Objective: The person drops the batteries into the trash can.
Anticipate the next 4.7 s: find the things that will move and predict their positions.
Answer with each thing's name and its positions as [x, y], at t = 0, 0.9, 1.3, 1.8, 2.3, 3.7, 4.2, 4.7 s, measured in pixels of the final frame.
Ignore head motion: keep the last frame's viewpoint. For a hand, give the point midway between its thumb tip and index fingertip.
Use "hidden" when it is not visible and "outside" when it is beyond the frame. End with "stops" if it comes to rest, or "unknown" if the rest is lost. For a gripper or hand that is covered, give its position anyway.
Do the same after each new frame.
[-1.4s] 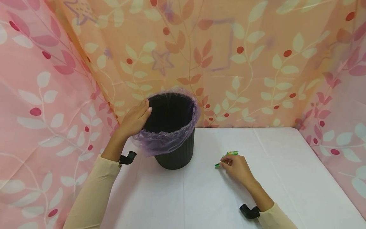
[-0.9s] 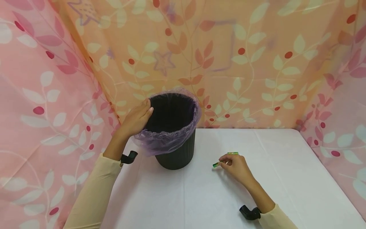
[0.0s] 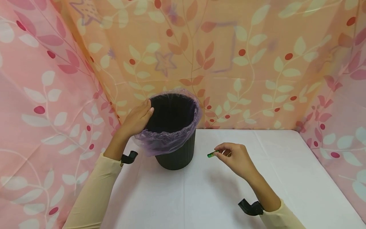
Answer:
green and gold battery: [212, 154] [202, 140] [197, 136] [192, 129] [187, 126] hidden hidden hidden
right hand: [214, 154] [203, 139] [200, 135] [194, 126] [189, 122] [174, 113] [181, 114] [191, 121]

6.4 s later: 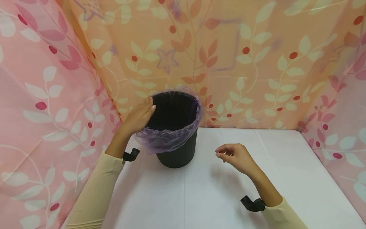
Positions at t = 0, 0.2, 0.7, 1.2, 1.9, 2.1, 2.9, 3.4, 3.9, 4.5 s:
right hand: [216, 155] [217, 157] [217, 160] [223, 158] [229, 157] [231, 159] [231, 161] [232, 163] stops

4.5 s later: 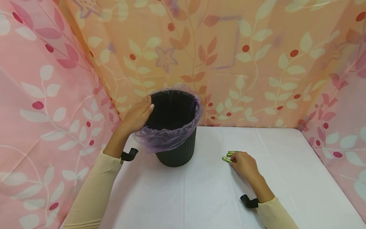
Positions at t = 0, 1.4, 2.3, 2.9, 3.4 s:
green and gold battery: [228, 160] [221, 156] [211, 140] [201, 123] [193, 120]
right hand: [231, 164] [224, 160] [215, 145] [206, 127] [197, 123]

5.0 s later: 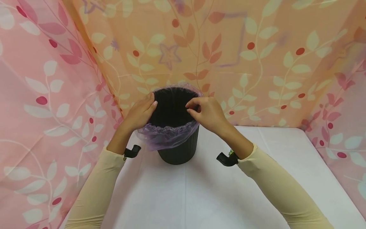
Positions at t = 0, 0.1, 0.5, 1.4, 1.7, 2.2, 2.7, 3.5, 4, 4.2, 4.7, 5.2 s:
right hand: [186, 109] [187, 112] [195, 120] [215, 142] [219, 148] [222, 154] [225, 154] [234, 154] [238, 154] [241, 155] [244, 157] [244, 160]

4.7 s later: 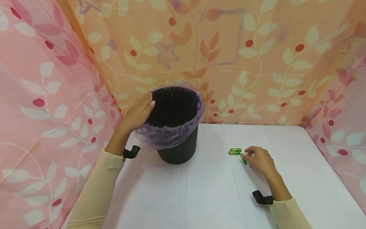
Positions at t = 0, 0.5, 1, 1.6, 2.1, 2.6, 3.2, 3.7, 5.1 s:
green and gold battery: [244, 160] [244, 160] [244, 159] [243, 158] [243, 158] [243, 157] [242, 151] [238, 150] [211, 135]
right hand: [244, 156] [243, 159] [244, 161] [245, 162] [245, 162] [245, 162] [243, 153] [237, 151] [214, 134]

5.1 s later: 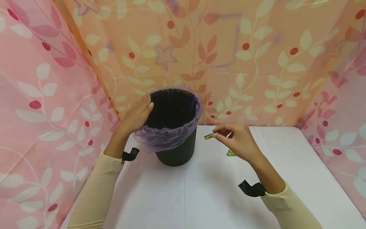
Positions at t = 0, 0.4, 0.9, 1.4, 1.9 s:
green and gold battery: [210, 136] [202, 128] [194, 120] [185, 115] [179, 112]
right hand: [213, 135] [203, 126] [195, 118] [184, 112] [177, 109]

